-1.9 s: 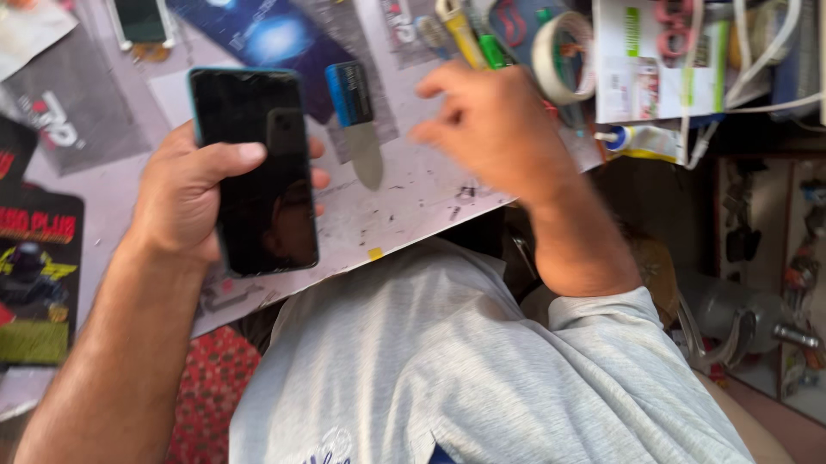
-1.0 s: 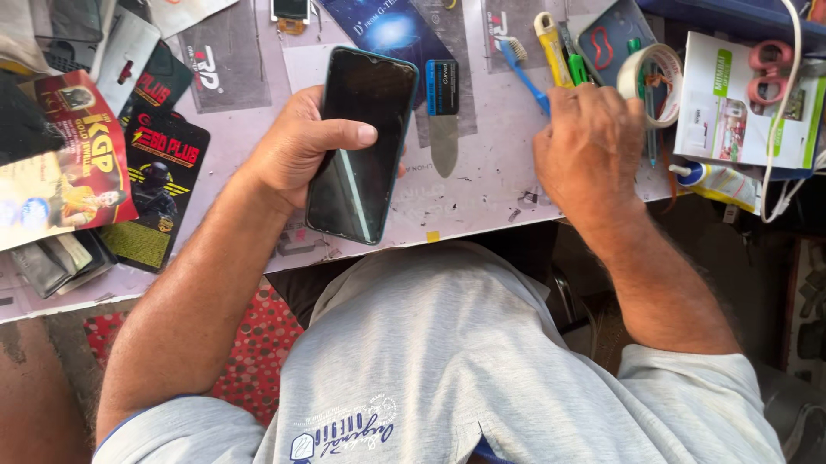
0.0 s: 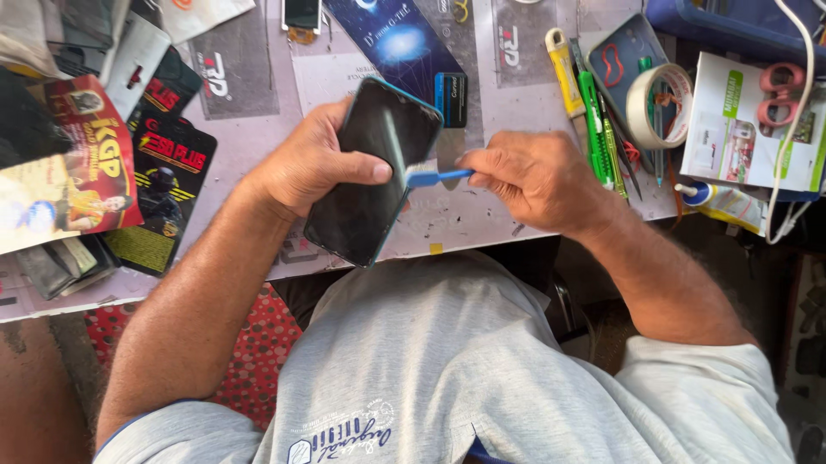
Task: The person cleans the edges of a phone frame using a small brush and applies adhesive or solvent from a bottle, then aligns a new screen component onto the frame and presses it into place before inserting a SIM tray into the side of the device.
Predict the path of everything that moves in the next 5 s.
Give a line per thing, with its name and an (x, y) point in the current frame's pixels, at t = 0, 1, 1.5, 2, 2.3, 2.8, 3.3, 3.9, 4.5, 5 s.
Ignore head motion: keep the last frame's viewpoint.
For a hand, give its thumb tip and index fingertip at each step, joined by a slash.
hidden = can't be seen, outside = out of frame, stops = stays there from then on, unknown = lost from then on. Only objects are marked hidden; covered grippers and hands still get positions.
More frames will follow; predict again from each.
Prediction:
black smartphone with teal frame: (373, 171) (373, 183) (371, 180) (375, 167) (381, 171) (374, 169) (378, 195) (387, 186) (387, 184) (379, 183)
blue toothbrush: (472, 173) (436, 124) (429, 143) (388, 216) (371, 265) (378, 224) (436, 131) (436, 145) (474, 132) (504, 148)
left hand: (382, 174)/(397, 128) (311, 108)/(433, 138) (293, 90)/(434, 128) (350, 77)/(427, 120) (368, 89)/(426, 126) (364, 79)/(430, 122) (345, 122)/(438, 143) (404, 178)/(436, 149) (401, 181)/(430, 150) (395, 174)/(430, 147)
right hand: (476, 160)/(475, 141) (432, 134)/(454, 128) (432, 136)/(444, 147) (404, 211)/(407, 213) (395, 236)/(406, 225) (408, 207)/(408, 216) (454, 121)/(476, 114) (438, 127)/(462, 117) (463, 123)/(487, 116) (487, 128)/(511, 126)

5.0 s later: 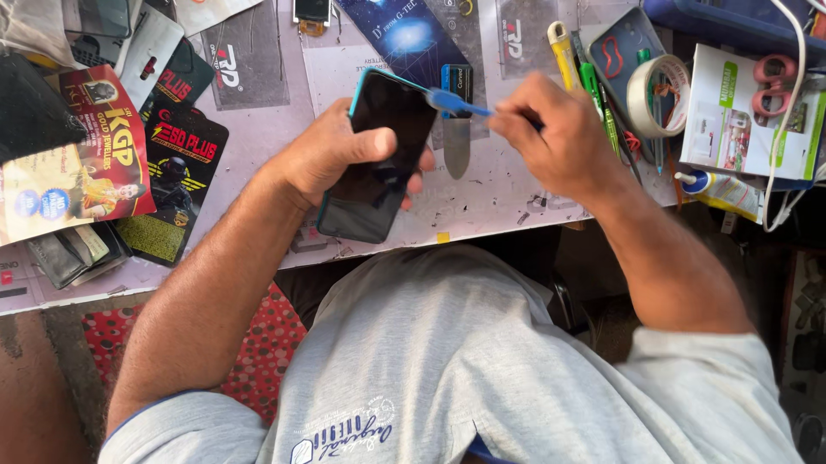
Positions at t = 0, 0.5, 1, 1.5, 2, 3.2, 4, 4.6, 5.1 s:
black smartphone with teal frame: (377, 156) (373, 154) (375, 163) (363, 157) (383, 136) (369, 161) stops
blue toothbrush: (494, 115) (453, 193) (619, 86) (782, 161) (782, 161) outside outside hidden outside
left hand: (392, 146)/(427, 130) (382, 117)/(413, 124) (407, 139)/(392, 99) (398, 133)/(367, 89) (403, 89)/(370, 25) outside outside outside outside
right hand: (483, 112)/(506, 110) (462, 185)/(475, 172) (549, 97)/(563, 84) (539, 34)/outside (551, 32)/outside outside outside outside outside

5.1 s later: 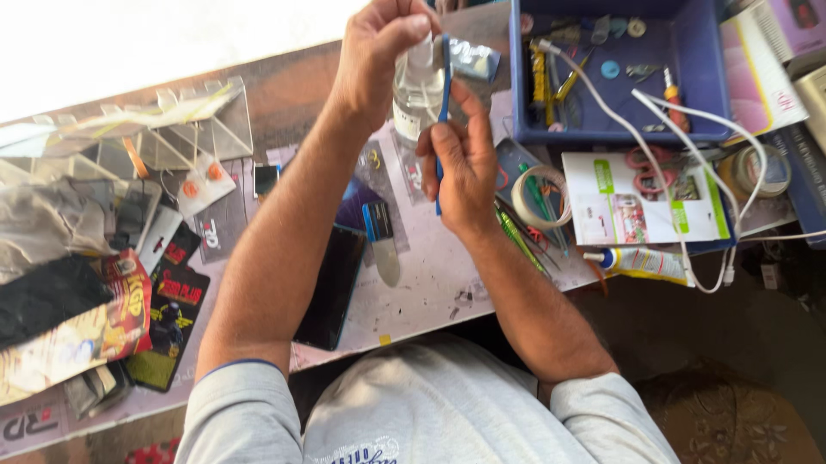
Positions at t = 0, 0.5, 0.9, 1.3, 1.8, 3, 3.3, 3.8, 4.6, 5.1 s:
black smartphone with teal frame: (332, 287) (332, 287) (332, 287) (332, 287) (320, 275) (286, 298) (285, 298) (287, 299) (292, 304) (293, 304)
blue toothbrush: (443, 122) (445, 127) (446, 133) (451, 139) (356, 275) (293, 306) (300, 300) (313, 272) (327, 278) (338, 267)
left hand: (421, 31)/(431, 34) (419, 37)/(433, 37) (422, 36)/(436, 37) (419, 40)/(430, 28) (332, 282)/(279, 249) (289, 294)/(294, 241) (292, 296)/(300, 243) (296, 301)/(300, 244) (300, 306)/(305, 247) (302, 310)/(308, 249)
right hand: (439, 127)/(449, 84) (439, 124)/(444, 83) (440, 124)/(444, 83) (441, 128)/(448, 86) (397, 268)/(385, 241) (351, 302)/(326, 308) (364, 288)/(341, 295) (365, 283)/(346, 289) (373, 283)/(358, 288) (374, 287)/(369, 292)

